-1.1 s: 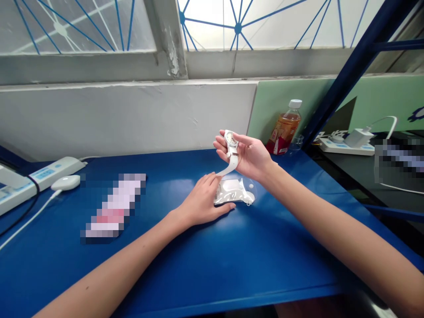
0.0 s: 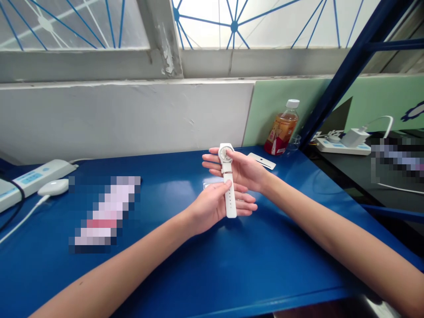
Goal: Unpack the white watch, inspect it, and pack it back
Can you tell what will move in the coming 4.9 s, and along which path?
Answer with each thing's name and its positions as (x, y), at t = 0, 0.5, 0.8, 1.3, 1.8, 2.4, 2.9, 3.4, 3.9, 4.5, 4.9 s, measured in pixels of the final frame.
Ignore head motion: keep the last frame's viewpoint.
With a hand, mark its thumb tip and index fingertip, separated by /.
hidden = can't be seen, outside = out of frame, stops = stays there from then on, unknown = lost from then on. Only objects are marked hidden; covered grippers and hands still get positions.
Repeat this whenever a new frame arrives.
left hand: (233, 181)/(247, 191) (237, 182)/(251, 194) (236, 182)/(250, 193) (234, 181)/(249, 190) (235, 182)/(249, 191) (234, 177)/(241, 184) (236, 175)/(247, 186) (242, 183)/(253, 192) (240, 183)/(251, 191) stops
right hand: (225, 151)/(212, 152) (223, 153)/(208, 160) (227, 146)/(208, 159) (229, 142)/(208, 155) (230, 144)/(210, 157) (232, 146)/(215, 150) (223, 149)/(213, 153) (226, 149)/(209, 156) (224, 145)/(207, 159) (228, 145)/(209, 156) (230, 142)/(209, 155)

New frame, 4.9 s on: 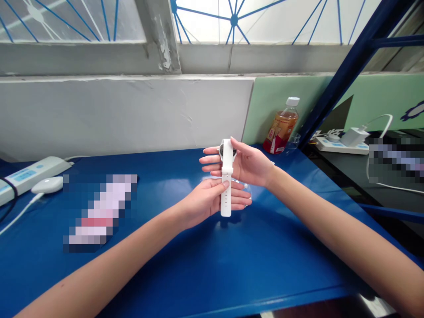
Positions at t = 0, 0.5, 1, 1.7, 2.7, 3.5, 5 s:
white wristwatch: (227, 171) (234, 153) (225, 168) (227, 171) (230, 180) (247, 180) (238, 188)
clear plastic pouch with white label: (210, 180) (210, 180) (210, 180) (210, 180) (210, 180) (225, 190) (223, 191)
left hand: (235, 181)/(247, 189) (198, 154)/(235, 168) (237, 179)/(241, 182) (237, 178)/(241, 192) (223, 185)/(226, 182) (224, 200)/(224, 179) (224, 202)/(224, 185)
right hand: (228, 140)/(207, 153) (242, 126)/(242, 133) (217, 151)/(209, 160) (231, 132)/(206, 156) (241, 175)/(234, 171) (256, 173)/(250, 176) (246, 189)/(235, 190)

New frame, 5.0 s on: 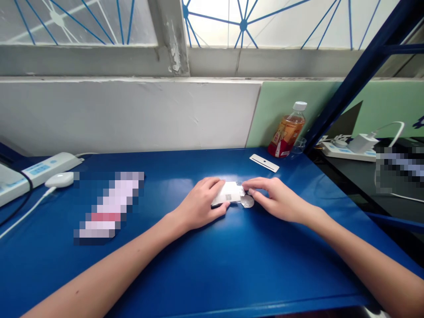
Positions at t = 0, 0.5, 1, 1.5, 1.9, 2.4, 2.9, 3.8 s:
right hand: (250, 191)/(239, 192) (251, 188)/(241, 180) (245, 196)/(236, 193) (244, 199)/(236, 194) (241, 206)/(232, 189) (238, 214)/(230, 188) (238, 213)/(228, 195) (245, 203)/(235, 207)

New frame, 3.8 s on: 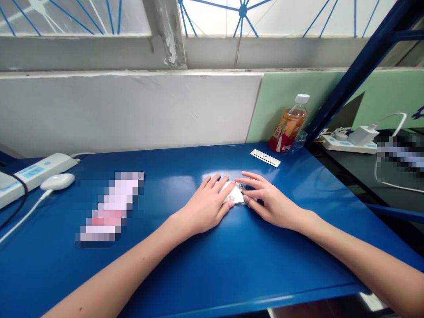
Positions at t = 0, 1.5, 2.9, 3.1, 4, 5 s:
clear plastic pouch with white label: (233, 193) (235, 193) (234, 189) (236, 191) (240, 193) (245, 202)
left hand: (234, 203)/(236, 184) (232, 201)/(234, 183) (231, 198)/(233, 181) (233, 201)/(237, 184) (234, 203)/(237, 184) (237, 215)/(240, 176)
right hand: (247, 199)/(238, 204) (241, 213)/(237, 197) (249, 197)/(236, 185) (248, 195)/(238, 188) (253, 184)/(243, 179) (248, 178)/(243, 174)

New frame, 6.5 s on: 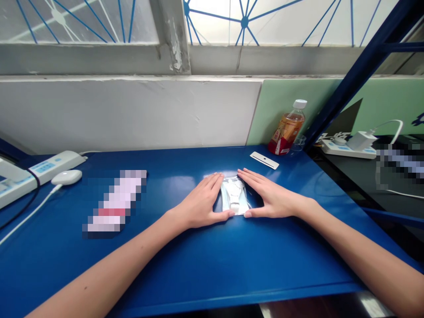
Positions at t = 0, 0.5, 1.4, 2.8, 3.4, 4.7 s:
white wristwatch: (234, 193) (234, 193) (232, 188) (230, 190) (232, 185) hidden
clear plastic pouch with white label: (235, 196) (235, 196) (232, 190) (230, 190) (231, 185) (231, 194)
left hand: (234, 215)/(226, 177) (235, 214)/(225, 177) (228, 200)/(231, 182) (226, 209)/(222, 179) (221, 191)/(225, 178) (228, 207)/(228, 180)
right hand: (248, 217)/(238, 174) (247, 217)/(238, 174) (246, 193)/(241, 181) (247, 208)/(241, 177) (252, 184)/(245, 184) (242, 199)/(240, 185)

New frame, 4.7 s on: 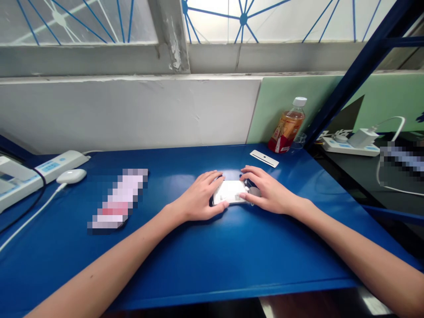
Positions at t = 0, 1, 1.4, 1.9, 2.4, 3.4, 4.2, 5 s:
white wristwatch: hidden hidden hidden hidden hidden (247, 186) (252, 182) (259, 174)
left hand: (228, 205)/(228, 179) (233, 205)/(230, 181) (234, 204)/(231, 181) (228, 198)/(227, 178) stops
right hand: (241, 197)/(240, 183) (247, 190)/(233, 188) (251, 191)/(233, 186) (249, 190)/(246, 187) (244, 196)/(238, 183) (254, 191)/(249, 185) (254, 188)/(247, 181) (255, 169)/(252, 175)

